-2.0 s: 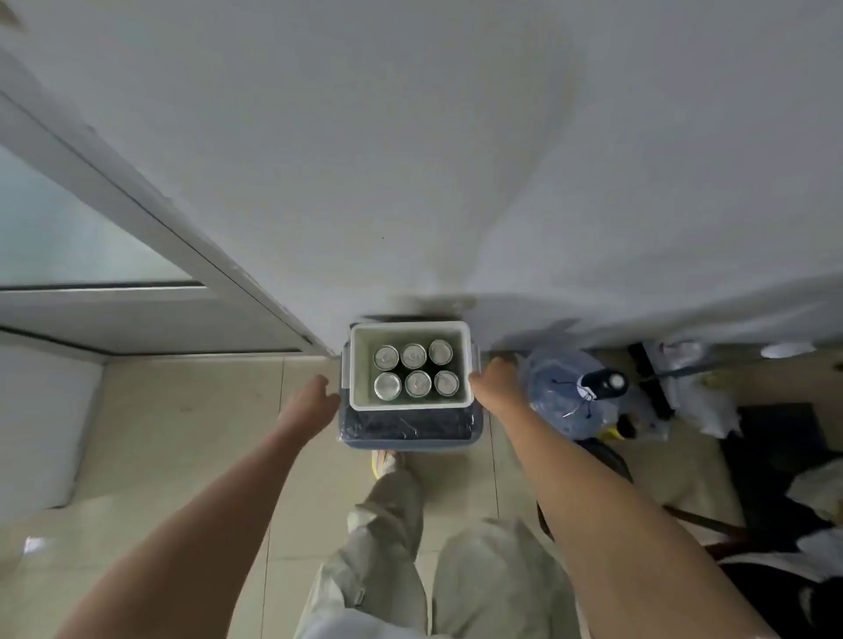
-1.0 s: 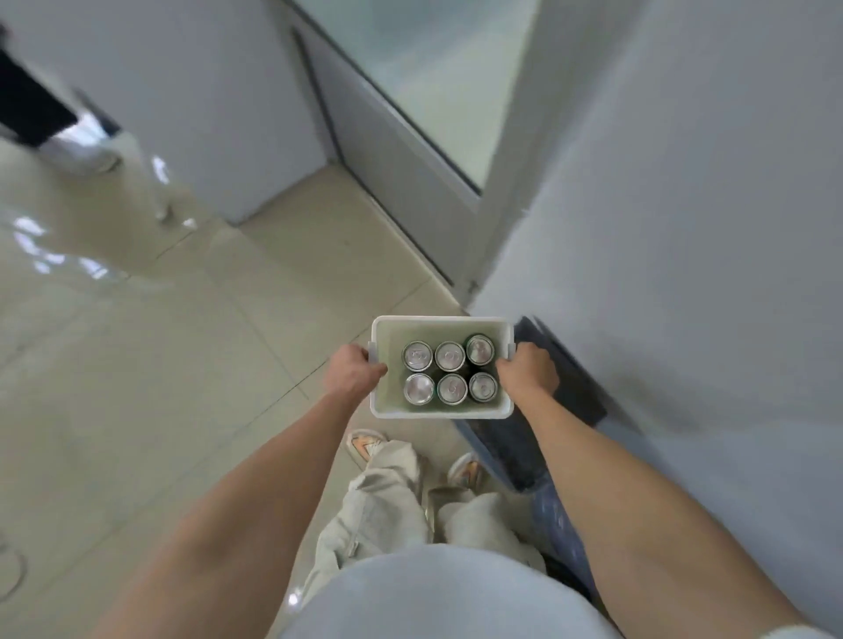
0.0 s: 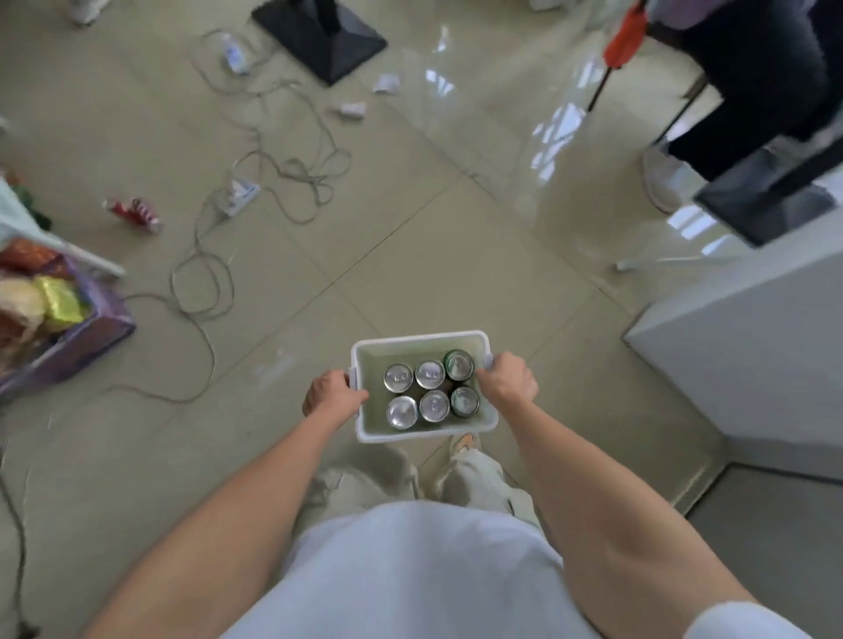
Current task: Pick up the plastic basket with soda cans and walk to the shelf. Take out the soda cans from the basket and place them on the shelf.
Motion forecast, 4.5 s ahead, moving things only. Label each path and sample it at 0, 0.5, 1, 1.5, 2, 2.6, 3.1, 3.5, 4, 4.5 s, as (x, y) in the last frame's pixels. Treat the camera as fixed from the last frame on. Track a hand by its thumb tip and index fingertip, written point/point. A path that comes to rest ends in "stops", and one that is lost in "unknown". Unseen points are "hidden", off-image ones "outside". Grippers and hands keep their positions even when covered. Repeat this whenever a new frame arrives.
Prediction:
white plastic basket: (424, 386) (348, 244) (256, 110) (157, 6) outside outside outside (46, 120) (108, 162) (112, 166)
green soda can: (402, 412) (337, 275) (249, 137) (156, 31) outside outside outside (50, 106) (111, 148) (105, 146)
green soda can: (464, 401) (387, 249) (293, 111) (190, 1) outside outside outside (20, 120) (88, 163) (87, 163)
green soda can: (398, 378) (328, 248) (237, 120) (141, 19) outside outside outside (62, 123) (122, 161) (127, 166)
green soda can: (435, 406) (365, 264) (275, 130) (179, 24) outside outside outside (42, 118) (104, 159) (108, 163)
green soda can: (429, 374) (351, 234) (256, 100) outside outside outside outside (43, 127) (108, 167) (112, 171)
green soda can: (458, 365) (375, 220) (277, 90) outside outside outside outside (34, 140) (102, 180) (106, 184)
left hand: (367, 394)/(358, 393) (298, 266)/(292, 269) (209, 128)/(203, 140) (121, 32)/(118, 37) outside outside outside (69, 107)/(68, 99) (127, 147)/(131, 144) (112, 141)/(121, 146)
right hand: (491, 372)/(491, 376) (407, 223)/(410, 228) (301, 87)/(310, 93) outside outside outside outside (15, 135)/(21, 142) (86, 177)/(85, 179) (85, 158)/(85, 167)

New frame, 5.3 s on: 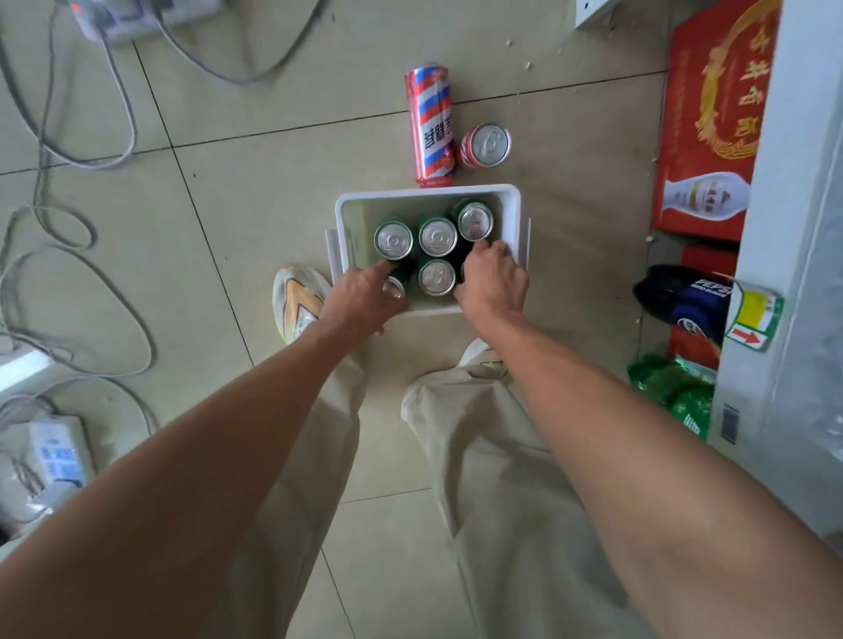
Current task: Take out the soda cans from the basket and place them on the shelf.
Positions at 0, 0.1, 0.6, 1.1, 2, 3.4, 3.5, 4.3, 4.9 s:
green soda can: (393, 238) (393, 238) (393, 238) (393, 238) (393, 238) (393, 238) (393, 238) (385, 218) hidden
green soda can: (437, 277) (437, 277) (437, 277) (437, 277) (437, 277) (437, 277) (437, 277) (502, 311) hidden

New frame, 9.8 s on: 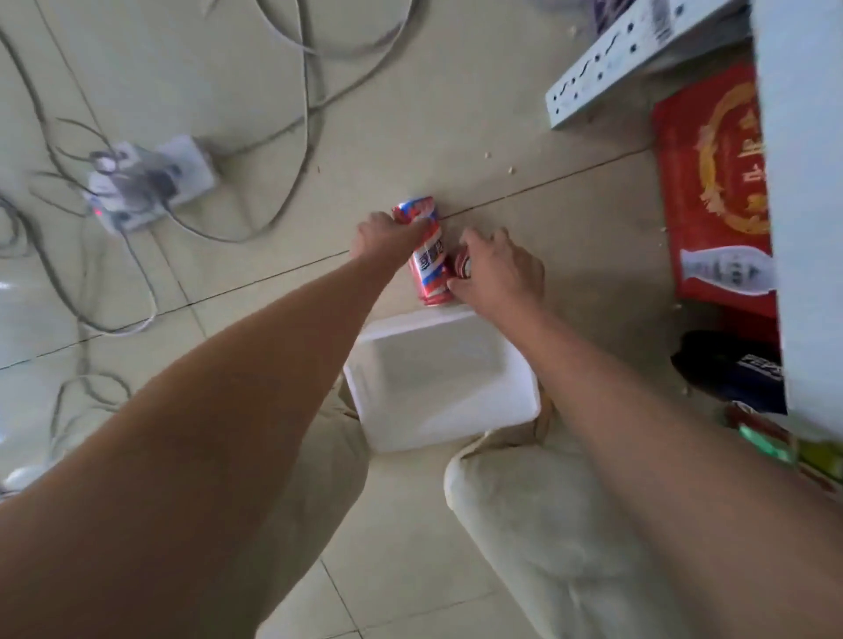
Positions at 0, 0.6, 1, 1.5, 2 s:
red, white and blue striped can: (424, 250) (289, 126) hidden hidden hidden
small red soda can: (462, 264) (764, 376) hidden hidden hidden
left hand: (435, 221)/(406, 243) (427, 298)/(272, 49) unknown
right hand: (450, 283)/(469, 247) (690, 461)/outside unknown

